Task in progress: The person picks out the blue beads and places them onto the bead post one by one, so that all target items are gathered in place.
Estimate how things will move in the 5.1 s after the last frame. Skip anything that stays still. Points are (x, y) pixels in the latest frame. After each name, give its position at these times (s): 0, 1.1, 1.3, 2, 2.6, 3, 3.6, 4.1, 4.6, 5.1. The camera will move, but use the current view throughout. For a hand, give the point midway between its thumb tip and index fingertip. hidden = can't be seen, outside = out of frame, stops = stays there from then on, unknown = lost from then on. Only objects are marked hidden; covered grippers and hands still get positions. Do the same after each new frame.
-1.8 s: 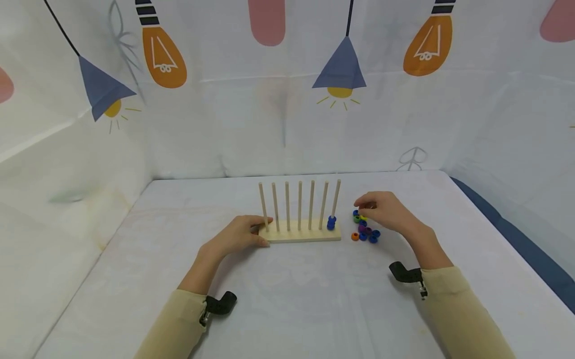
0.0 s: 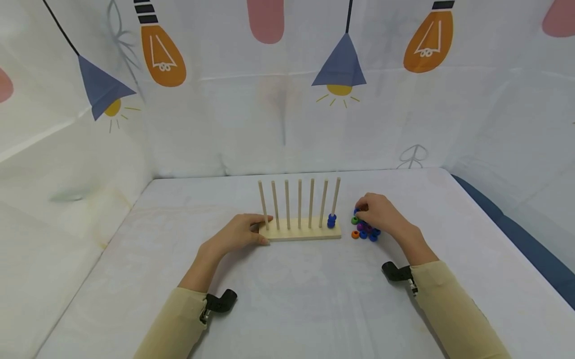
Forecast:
blue bead: (357, 211) (350, 197) (348, 196) (346, 189) (344, 179) (344, 176) (340, 176) (337, 181) (336, 185) (335, 192)
right hand: (359, 214) (353, 199) (350, 197) (347, 190) (344, 180) (345, 177) (340, 177) (336, 181) (337, 186) (337, 195)

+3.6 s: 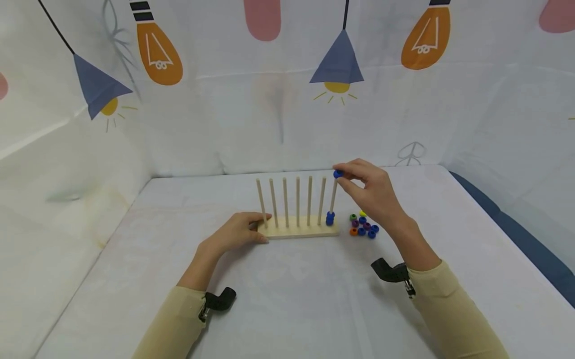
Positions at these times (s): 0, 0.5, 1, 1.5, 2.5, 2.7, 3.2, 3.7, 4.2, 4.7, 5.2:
blue bead: (338, 174) (335, 178) (335, 182) (333, 190) (331, 204) (330, 206) (331, 211) stops
right hand: (338, 174) (334, 179) (335, 184) (335, 192) (332, 206) (332, 208) (333, 212) (333, 214) (350, 214) (363, 216) (363, 221)

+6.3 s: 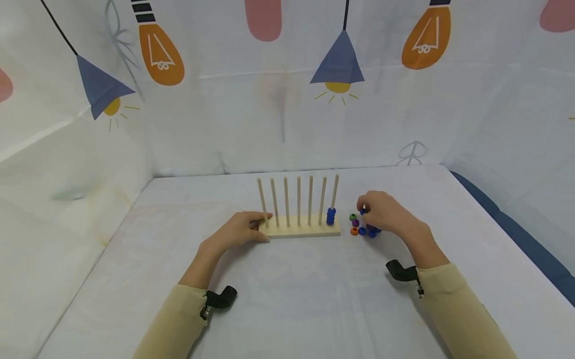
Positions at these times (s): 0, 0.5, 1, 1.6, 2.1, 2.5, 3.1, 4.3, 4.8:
blue bead: (362, 211) (358, 203) (355, 199) (351, 190) (349, 184) (347, 177) (343, 173) (336, 177) (335, 183)
right hand: (365, 216) (359, 207) (355, 203) (350, 194) (349, 186) (346, 180) (342, 175) (334, 178) (334, 184)

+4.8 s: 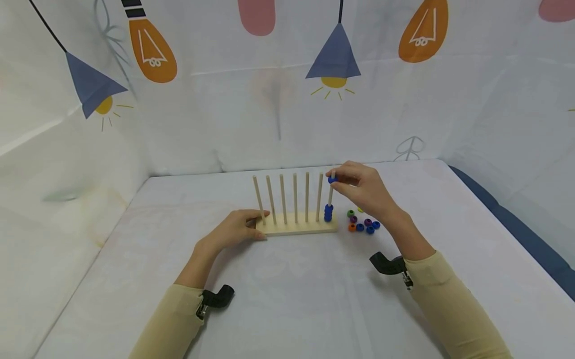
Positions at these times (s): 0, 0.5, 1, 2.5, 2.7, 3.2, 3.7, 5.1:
blue bead: (332, 179) (330, 184) (331, 189) (329, 202) stops
right hand: (331, 181) (331, 187) (331, 191) (330, 207) (330, 207) (341, 207) (354, 222) (358, 227)

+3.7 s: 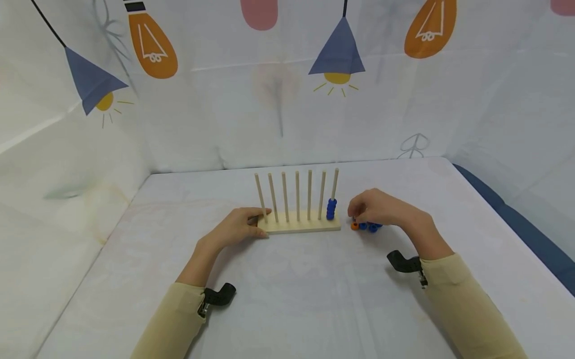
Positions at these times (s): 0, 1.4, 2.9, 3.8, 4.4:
blue bead: (363, 226) (359, 222) (342, 192) (342, 178) (343, 168)
right hand: (356, 221) (360, 226) (343, 195) (342, 180) (342, 169)

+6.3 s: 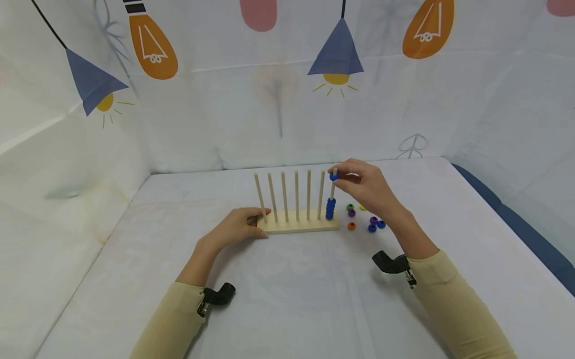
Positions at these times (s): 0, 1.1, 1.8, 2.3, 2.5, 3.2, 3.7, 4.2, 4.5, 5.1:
blue bead: (334, 177) (332, 188) (331, 196) stops
right hand: (334, 178) (332, 190) (333, 198) (333, 200) (333, 201) (333, 201) (345, 207) (359, 218) (367, 223) (373, 230)

